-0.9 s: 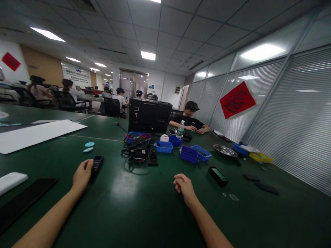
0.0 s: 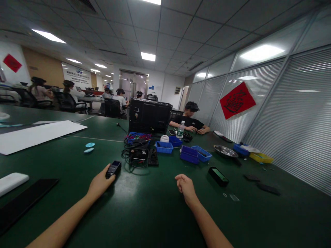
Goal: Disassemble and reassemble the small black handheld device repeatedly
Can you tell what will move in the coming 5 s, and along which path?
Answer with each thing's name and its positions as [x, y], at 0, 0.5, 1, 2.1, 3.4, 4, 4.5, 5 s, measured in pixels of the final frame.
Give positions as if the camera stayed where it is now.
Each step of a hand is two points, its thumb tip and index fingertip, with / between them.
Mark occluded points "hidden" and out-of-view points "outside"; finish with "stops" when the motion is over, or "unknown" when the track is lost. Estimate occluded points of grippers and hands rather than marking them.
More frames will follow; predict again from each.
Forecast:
black handheld device casing: [113, 170] [131, 177] [147, 181] [180, 178] [169, 186] [173, 189] [172, 188] [172, 194]
left hand: [114, 174]/[109, 164] [132, 183]/[128, 169] [149, 188]/[143, 172] [168, 196]/[166, 176] [159, 190]/[167, 174] [164, 186]/[169, 180] [163, 185]/[168, 178] [165, 184]/[167, 184]
right hand: [179, 181]/[176, 179] [178, 182]/[175, 180] [176, 182]/[173, 181] [180, 182]/[185, 171] [175, 179]/[175, 187] [185, 180]/[186, 174] [192, 176]/[193, 172] [190, 175]/[189, 173]

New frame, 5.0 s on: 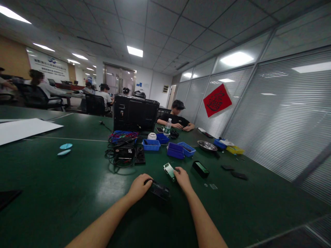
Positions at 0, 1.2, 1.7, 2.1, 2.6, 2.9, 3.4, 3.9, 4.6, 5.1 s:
black handheld device casing: [158, 189] [158, 187] [157, 185] [156, 184] [156, 185] [156, 185] [156, 182] [156, 183] [165, 173] [160, 174]
green circuit board with small screen: [171, 172] [172, 170] [170, 167] [161, 173] [160, 176] [159, 177] [156, 181] [156, 182] hidden hidden
left hand: [151, 181]/[154, 181] [153, 194]/[154, 172] [153, 192]/[153, 177] [153, 190]/[152, 178] [153, 190]/[152, 176] [153, 190]/[151, 175] [152, 189]/[151, 172] [149, 187]/[153, 177] [147, 182]/[146, 170] [147, 182]/[146, 170]
right hand: [175, 170]/[174, 168] [174, 174]/[177, 168] [171, 171]/[172, 165] [165, 180]/[163, 170] [164, 183]/[161, 174] [163, 183]/[160, 174] [162, 179]/[160, 173] [161, 186]/[161, 179] [164, 178]/[169, 168] [163, 181]/[162, 170]

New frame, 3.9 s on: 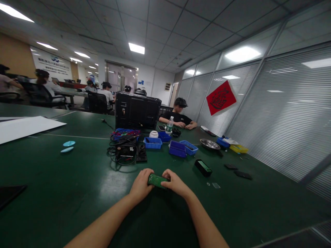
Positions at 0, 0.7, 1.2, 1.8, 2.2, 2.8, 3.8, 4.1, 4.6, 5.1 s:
black handheld device casing: [158, 181] [167, 171] [162, 172] [157, 177] [150, 176] [138, 175] [90, 171] [91, 171] [78, 170] [61, 173]
left hand: [150, 185]/[154, 175] [148, 180]/[148, 168] [148, 180]/[148, 168] [148, 175]/[147, 167] [152, 179]/[149, 167] [142, 180]/[141, 170] [95, 172]/[87, 163] [95, 172]/[85, 163] [82, 171]/[71, 162] [60, 168]/[55, 168]
right hand: [163, 184]/[163, 178] [166, 177]/[171, 167] [165, 179]/[164, 169] [163, 173]/[162, 167] [153, 182]/[151, 172] [173, 175]/[168, 175] [175, 174]/[170, 174] [175, 174]/[170, 174] stops

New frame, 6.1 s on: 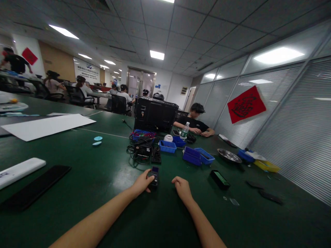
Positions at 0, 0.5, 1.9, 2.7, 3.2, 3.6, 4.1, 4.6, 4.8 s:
black handheld device casing: [154, 178] [170, 179] [179, 171] [171, 195] [172, 194] [170, 192] [170, 191] [168, 187] [167, 187]
left hand: [154, 176]/[152, 170] [163, 190]/[167, 182] [162, 182]/[163, 176] [164, 195]/[167, 175] [163, 198]/[166, 193] [162, 196]/[164, 191] [162, 196]/[163, 190] [161, 191]/[162, 186] [160, 191]/[162, 174]
right hand: [177, 182]/[172, 183] [176, 177]/[177, 171] [185, 171]/[182, 168] [179, 176]/[177, 181] [183, 180]/[185, 171] [188, 175]/[190, 172] [188, 175]/[187, 176] [189, 177]/[194, 174] [193, 178]/[196, 177]

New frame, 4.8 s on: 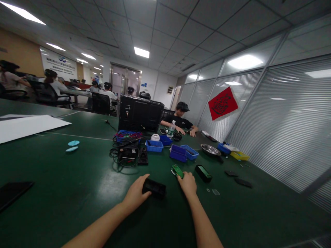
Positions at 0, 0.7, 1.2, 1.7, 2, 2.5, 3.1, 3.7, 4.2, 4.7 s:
black handheld device casing: [154, 188] [153, 185] [154, 185] [164, 175] [166, 174] [159, 177] [160, 175] [158, 178] [149, 179] [144, 179]
green circuit board with small screen: [177, 172] [156, 179] [154, 183] [164, 174] [166, 172] [158, 180] hidden hidden hidden hidden
left hand: [147, 193]/[149, 176] [146, 190]/[146, 171] [147, 191]/[146, 171] [145, 187]/[145, 171] [145, 187]/[145, 172] [145, 188]/[146, 172] [146, 187]/[146, 172] [146, 186]/[146, 172] [149, 188]/[147, 173] [146, 186]/[142, 170]
right hand: [179, 175]/[182, 173] [161, 185]/[159, 176] [160, 190]/[157, 176] [165, 180]/[168, 175] [167, 177]/[170, 175] [162, 184]/[163, 173] [163, 182]/[161, 172] [170, 173]/[168, 170] [156, 187]/[153, 177] [161, 186]/[156, 192]

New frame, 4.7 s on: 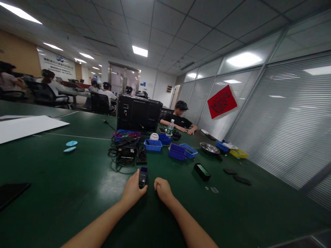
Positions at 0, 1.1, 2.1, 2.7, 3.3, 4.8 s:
black handheld device casing: [143, 178] [132, 178] [87, 169] [80, 167] [81, 171] [136, 176]
left hand: [144, 185]/[141, 170] [131, 186]/[130, 171] [90, 174]/[82, 165] [83, 166]/[74, 165] [78, 171]/[76, 164] [138, 180]/[133, 167]
right hand: [159, 185]/[155, 190] [156, 178]/[154, 184] [160, 179]/[158, 185] stops

